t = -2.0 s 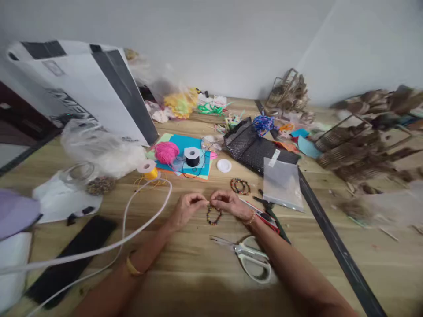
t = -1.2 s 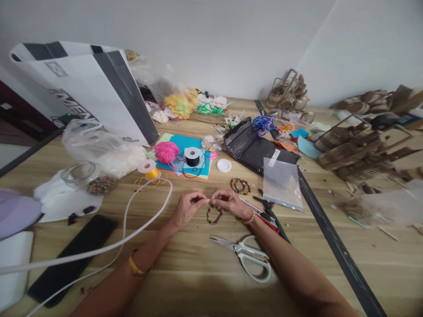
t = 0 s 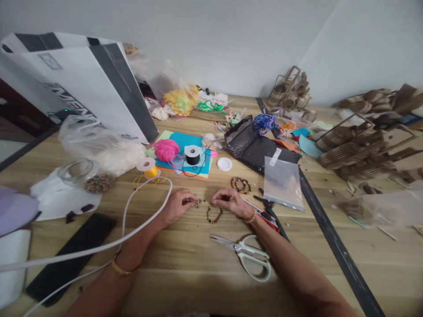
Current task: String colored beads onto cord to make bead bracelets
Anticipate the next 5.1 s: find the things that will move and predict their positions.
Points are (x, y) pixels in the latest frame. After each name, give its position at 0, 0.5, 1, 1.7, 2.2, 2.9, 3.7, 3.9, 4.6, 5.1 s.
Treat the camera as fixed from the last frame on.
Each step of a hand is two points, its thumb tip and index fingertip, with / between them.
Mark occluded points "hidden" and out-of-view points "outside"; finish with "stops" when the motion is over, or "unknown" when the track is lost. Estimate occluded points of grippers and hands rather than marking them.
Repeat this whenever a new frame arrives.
left hand: (194, 203)/(198, 203) (195, 203)/(198, 205) (203, 198)/(200, 200) (206, 202)/(203, 204) (206, 202)/(204, 204) (205, 202)/(203, 204) (207, 204)/(205, 206) (208, 205)/(205, 207) (207, 203)/(205, 207) (209, 201)/(207, 204)

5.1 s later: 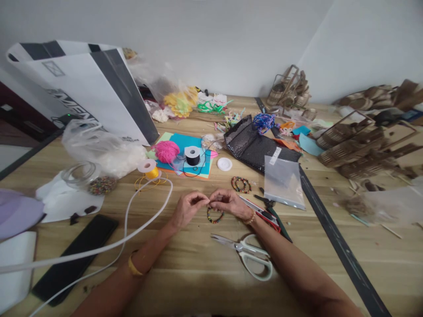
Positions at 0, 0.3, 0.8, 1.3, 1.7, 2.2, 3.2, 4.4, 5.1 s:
left hand: (210, 201)/(208, 204) (209, 200)/(209, 202) (208, 213)/(214, 213) (206, 205)/(210, 206) (211, 210)/(211, 207) (207, 205)/(209, 208) (197, 200)/(199, 201) (205, 198)/(204, 203) (207, 200)/(205, 205)
right hand: (212, 206)/(210, 203) (212, 202)/(212, 203) (213, 198)/(213, 200) (214, 198)/(213, 199) (214, 199)/(212, 201) (213, 199)/(212, 203) (213, 198)/(213, 201) (210, 203)/(210, 207) (209, 204)/(210, 208)

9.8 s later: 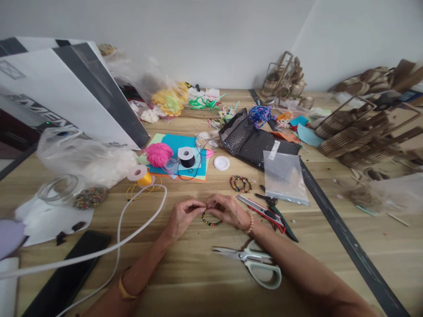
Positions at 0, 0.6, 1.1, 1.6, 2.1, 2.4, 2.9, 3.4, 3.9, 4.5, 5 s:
multicolored bead bracelet strand: (212, 217) (212, 217) (212, 217) (213, 217) (214, 216) (214, 217) (214, 214) (214, 214) (215, 215) (212, 214) (208, 209)
left hand: (205, 209)/(206, 209) (205, 209)/(204, 210) (203, 204)/(202, 207) (204, 202)/(203, 205) (207, 211)/(208, 212) (205, 209)/(208, 213) (202, 204)/(204, 209) (203, 203)/(205, 206) (209, 210)/(213, 211) (208, 224)/(212, 226) (205, 211)/(206, 212)
right hand: (207, 211)/(207, 209) (206, 211)/(206, 210) (210, 209)/(206, 204) (208, 208)/(205, 207) (210, 203)/(209, 204) (210, 202)/(210, 203) (209, 204)/(208, 205) (208, 206)/(206, 207) (211, 199)/(211, 201) (216, 195)/(215, 198) (214, 200)/(214, 202)

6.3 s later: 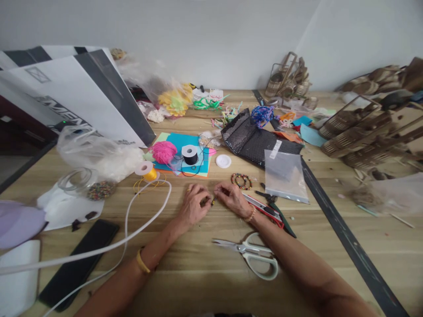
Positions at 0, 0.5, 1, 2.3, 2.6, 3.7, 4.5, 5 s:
left hand: (209, 199)/(211, 201) (209, 195)/(212, 197) (208, 195)/(211, 195) (212, 207)/(213, 211) (208, 211)/(210, 214) (205, 206)/(218, 199) stops

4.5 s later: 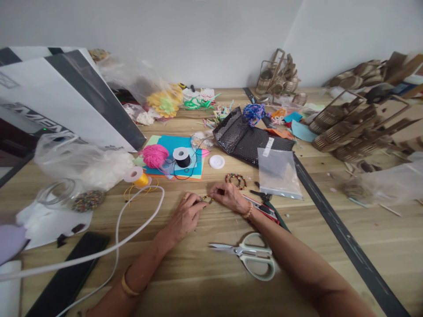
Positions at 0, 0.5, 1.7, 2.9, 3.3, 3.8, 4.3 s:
left hand: (199, 208)/(212, 205) (198, 208)/(210, 204) (191, 208)/(204, 208) (190, 209)/(202, 212) (190, 209)/(201, 213) (190, 209)/(199, 216) (188, 209)/(198, 216)

